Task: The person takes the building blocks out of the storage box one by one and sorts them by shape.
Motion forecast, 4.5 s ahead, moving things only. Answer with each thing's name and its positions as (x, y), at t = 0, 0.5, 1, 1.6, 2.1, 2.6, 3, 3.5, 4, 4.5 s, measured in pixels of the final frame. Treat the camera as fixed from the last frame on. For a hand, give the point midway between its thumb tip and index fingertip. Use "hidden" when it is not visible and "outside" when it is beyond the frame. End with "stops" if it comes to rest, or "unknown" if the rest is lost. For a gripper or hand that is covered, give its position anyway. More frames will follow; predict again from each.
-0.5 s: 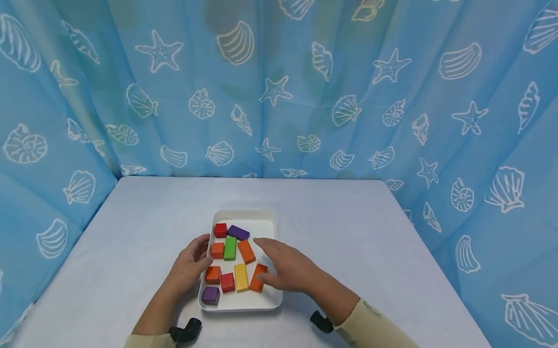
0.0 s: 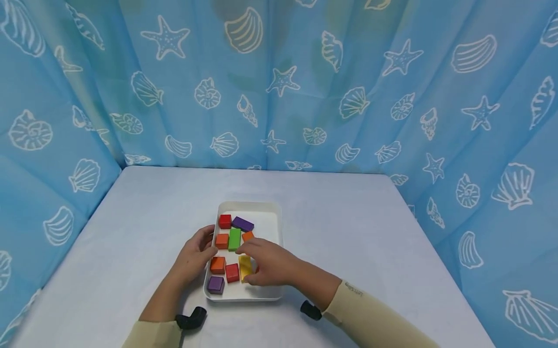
red cube block: (232, 273) (232, 272) (232, 272) (234, 276) (236, 272) (264, 252) (292, 234) (298, 231) (294, 226) (293, 224)
right hand: (246, 265) (237, 271) (237, 271) (239, 274) (242, 270) (267, 252) (295, 234) (301, 231) (296, 226) (298, 223)

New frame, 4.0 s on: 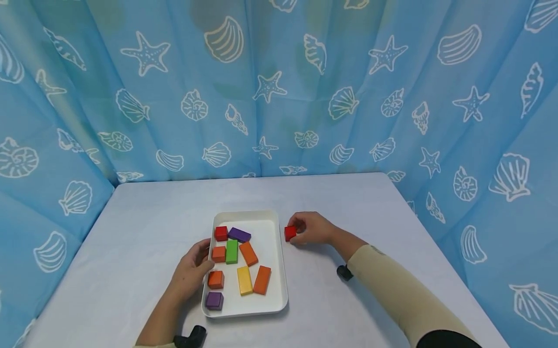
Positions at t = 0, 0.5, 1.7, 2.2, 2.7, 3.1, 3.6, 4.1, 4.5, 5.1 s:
purple cube block: (214, 301) (214, 301) (214, 301) (214, 301) (216, 300) (221, 299) (246, 280) (289, 236) (306, 226) (306, 230)
right hand: (293, 232) (294, 228) (233, 279) (222, 293) (222, 299) (228, 296) (252, 279) (293, 237) (309, 228) (310, 231)

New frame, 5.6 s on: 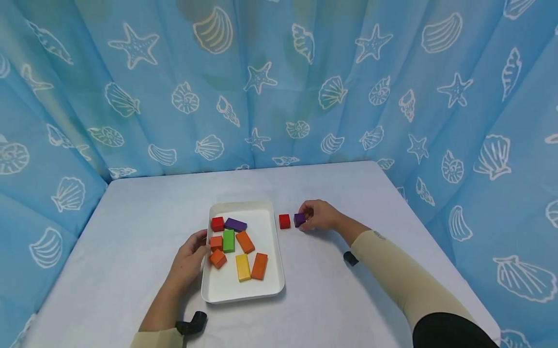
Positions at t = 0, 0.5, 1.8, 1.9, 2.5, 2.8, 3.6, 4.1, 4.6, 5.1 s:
orange cube block: (218, 259) (218, 259) (218, 259) (218, 259) (214, 259) (215, 258) (248, 231) (293, 211) (313, 216) (314, 218)
right hand: (304, 220) (298, 216) (225, 256) (225, 257) (222, 257) (223, 259) (253, 233) (295, 212) (316, 216) (316, 220)

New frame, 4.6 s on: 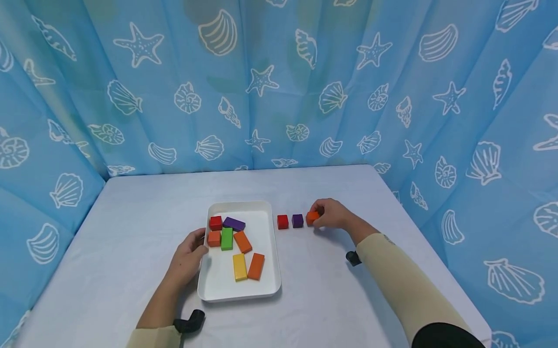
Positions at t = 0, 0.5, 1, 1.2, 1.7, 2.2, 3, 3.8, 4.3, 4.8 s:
red cube block: (215, 223) (215, 223) (215, 223) (215, 223) (215, 223) (215, 223) (215, 225) (215, 223) (231, 211) (269, 208)
right hand: (314, 217) (314, 221) (314, 221) (313, 219) (292, 213) (252, 213) (224, 221) (222, 225) (237, 213) (273, 210)

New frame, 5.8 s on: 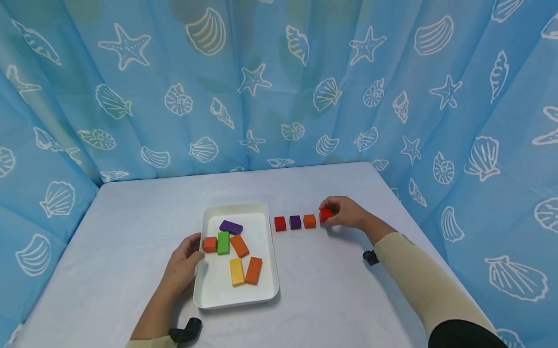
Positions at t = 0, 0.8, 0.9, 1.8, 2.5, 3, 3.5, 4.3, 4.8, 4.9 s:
right hand: (324, 215) (324, 220) (323, 220) (294, 207) (248, 209) (220, 230) (217, 234) (219, 246) (217, 242) (218, 241)

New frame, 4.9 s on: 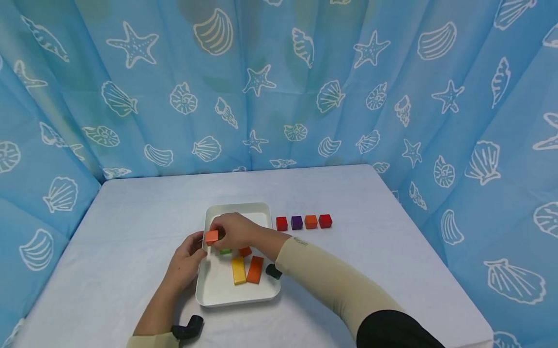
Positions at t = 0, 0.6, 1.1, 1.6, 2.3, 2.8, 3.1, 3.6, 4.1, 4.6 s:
orange cube block: (212, 237) (219, 230) (229, 227) (249, 223) (281, 216) (297, 216) (307, 216) (324, 212) (334, 213) (339, 218)
right hand: (220, 240) (226, 233) (236, 230) (253, 224) (284, 218) (299, 218) (307, 217) (325, 214) (334, 214) (338, 221)

